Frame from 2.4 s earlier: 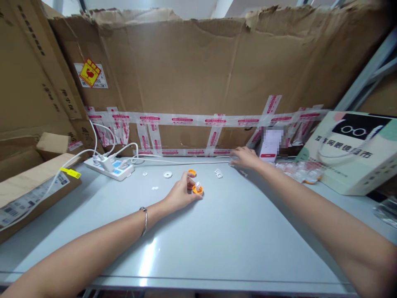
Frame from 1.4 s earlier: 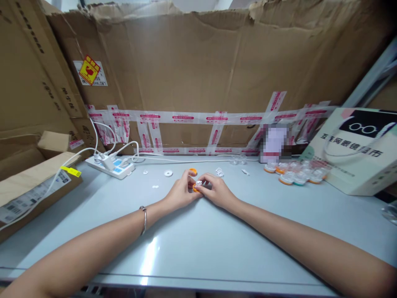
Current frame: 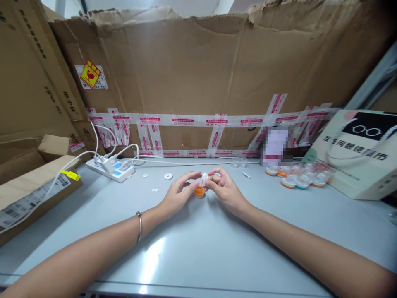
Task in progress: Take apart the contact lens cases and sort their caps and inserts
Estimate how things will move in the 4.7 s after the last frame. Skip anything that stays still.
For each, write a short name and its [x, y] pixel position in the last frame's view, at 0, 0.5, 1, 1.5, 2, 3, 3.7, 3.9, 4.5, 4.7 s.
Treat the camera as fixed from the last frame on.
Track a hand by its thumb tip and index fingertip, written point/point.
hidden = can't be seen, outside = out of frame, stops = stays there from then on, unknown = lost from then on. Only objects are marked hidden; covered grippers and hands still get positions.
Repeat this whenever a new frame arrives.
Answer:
white lens holder stem: [203, 180] [202, 182] [202, 182] [202, 182] [190, 178] [199, 183] [199, 182] [200, 185] stops
white lens basket flap: [204, 177] [202, 181] [202, 182] [203, 181] [226, 172] hidden hidden hidden hidden hidden
white lens basket flap: hidden hidden hidden hidden [190, 177] [200, 182] [200, 182] [201, 184] stops
left hand: [199, 183]/[202, 175] [202, 186]/[206, 181] [200, 186]/[205, 182] [199, 187]/[201, 184] [192, 176]/[195, 180] [200, 181]/[199, 178] [199, 183]/[201, 180] [200, 186]/[202, 185] stops
right hand: [205, 181]/[211, 176] [201, 188]/[207, 187] [202, 178]/[197, 179] [200, 181]/[200, 182] [227, 172]/[228, 172] [200, 183]/[198, 183] [202, 179]/[198, 181] [200, 183]/[197, 183] stops

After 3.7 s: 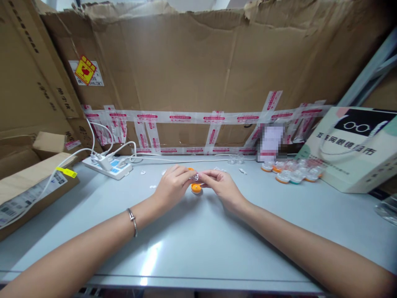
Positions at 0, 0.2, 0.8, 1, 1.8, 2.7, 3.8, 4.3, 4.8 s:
orange lens case cap: [197, 189] [197, 189] [197, 189] [197, 189] [197, 189] [197, 189] [197, 189] [197, 187] [202, 172]
white lens holder stem: [195, 177] [197, 180] [199, 182] [197, 181] [197, 181] [196, 177] [247, 171] stops
white lens basket flap: [197, 177] [197, 180] [200, 182] [198, 181] [199, 181] [218, 164] [222, 171] stops
left hand: [195, 179]/[198, 176] [197, 182]/[199, 181] [196, 184]/[200, 183] [196, 182]/[199, 181] [197, 185]/[200, 180] [197, 182]/[199, 179] [191, 177]/[193, 178] [200, 193]/[195, 188] [197, 196]/[197, 189]
right hand: [198, 175]/[195, 177] [197, 178]/[193, 179] [199, 179]/[194, 180] [198, 178]/[195, 180] [198, 182]/[202, 183] [216, 164]/[219, 165] [244, 165]/[250, 164] [196, 195]/[198, 186] [201, 176]/[201, 171]

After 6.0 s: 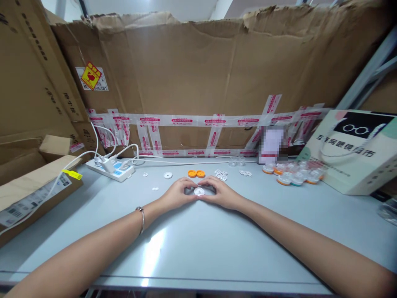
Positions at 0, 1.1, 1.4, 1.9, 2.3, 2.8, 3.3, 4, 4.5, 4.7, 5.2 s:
tiny white gear: hidden hidden hidden [154, 191] [151, 192] hidden hidden hidden [149, 199] stops
tiny white gear: hidden hidden hidden hidden hidden hidden hidden hidden [184, 172] [157, 195] [155, 197]
left hand: [200, 197]/[200, 188] [196, 193]/[194, 195] [197, 193]/[196, 197] [151, 192]/[153, 196] [149, 191]/[151, 194] [151, 210]/[162, 193] [166, 184]/[173, 179] [200, 192]/[200, 196] [184, 174]/[184, 176] [157, 192]/[159, 194] [153, 197]/[156, 199]
right hand: [200, 197]/[197, 186] [198, 197]/[201, 192] stops

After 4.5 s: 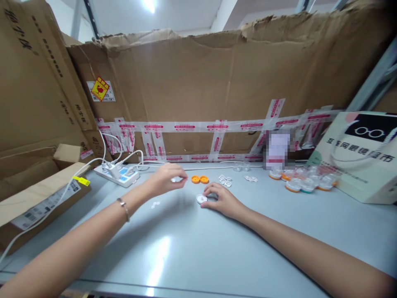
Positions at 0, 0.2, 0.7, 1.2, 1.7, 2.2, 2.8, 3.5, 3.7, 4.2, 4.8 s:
white round base disc: [202, 199] [201, 199] [202, 199] [203, 199] [204, 199] [204, 200] [201, 200] [201, 199] [201, 199] [201, 199] [190, 183]
tiny white gear: [187, 178] [161, 201] [159, 203] hidden hidden hidden hidden [157, 204] stops
left hand: [186, 181]/[187, 183] [160, 198]/[162, 201] [156, 204]/[160, 205] [201, 197]/[198, 198] [202, 199]/[198, 200] [202, 200]/[199, 201] [189, 184]/[189, 186] [141, 192]/[141, 195] [145, 188]/[143, 190] [202, 207]/[199, 195] [188, 187]/[189, 181]
right hand: [201, 206]/[203, 199] [201, 205]/[203, 200] [201, 205]/[203, 200] [200, 204]/[201, 198] [201, 204]/[203, 199] [201, 204]/[202, 200] [200, 205]/[202, 200] [201, 205]/[202, 198] [202, 206]/[202, 199] [202, 208]/[200, 194] [206, 211]/[202, 189]

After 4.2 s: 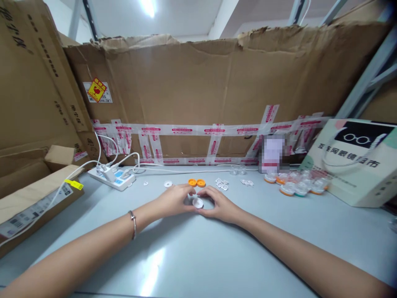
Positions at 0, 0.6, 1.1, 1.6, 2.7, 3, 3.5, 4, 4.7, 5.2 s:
white round base disc: [198, 203] [187, 186] [161, 182] hidden [164, 185] stops
small white gear ring: hidden [198, 206] [198, 206] [198, 206] [148, 173] [143, 181] stops
lens case base with white insert: hidden hidden hidden [284, 192] [284, 192] [284, 192] [284, 192] [262, 201] [200, 201] [197, 202]
clear lens case cup: hidden hidden hidden [285, 186] [285, 186] [285, 186] [285, 186] [263, 193] [203, 195] [199, 196]
left hand: [199, 211]/[196, 198] [185, 191]/[186, 184] [159, 186]/[162, 179] [177, 186]/[177, 182] [145, 178]/[149, 178] [139, 182]/[144, 182] [141, 182]/[145, 181] [139, 181]/[143, 179] [198, 215]/[197, 204] [201, 208]/[195, 202]
right hand: [199, 212]/[197, 198] [203, 215]/[199, 193] [203, 214]/[199, 198] [203, 214]/[199, 198] [204, 198]/[203, 191] [209, 190]/[207, 187] [280, 175]/[289, 174] [263, 194]/[266, 192] [199, 201]/[208, 199] [193, 204]/[202, 202]

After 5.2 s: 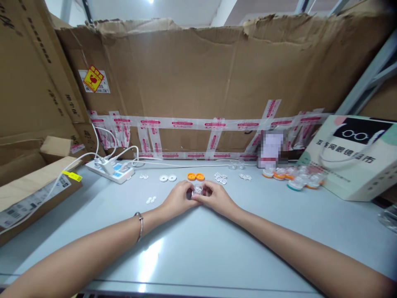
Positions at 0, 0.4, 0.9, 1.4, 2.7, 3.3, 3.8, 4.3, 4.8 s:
lens case base with white insert: [197, 194] [197, 194] [197, 194] [196, 194] [196, 195] [196, 195] [197, 195] [197, 201] [197, 202]
clear lens case cup: [198, 189] [199, 190] [200, 189] [199, 190] [227, 166] [229, 165] [227, 168] stops
right hand: [193, 196]/[201, 195] [197, 195]/[197, 194] [195, 195]/[196, 184] [198, 194]/[197, 177] [223, 164]/[225, 162] [226, 165]/[226, 161] [199, 187]/[199, 182] [195, 200]/[198, 198] [195, 200]/[197, 199]

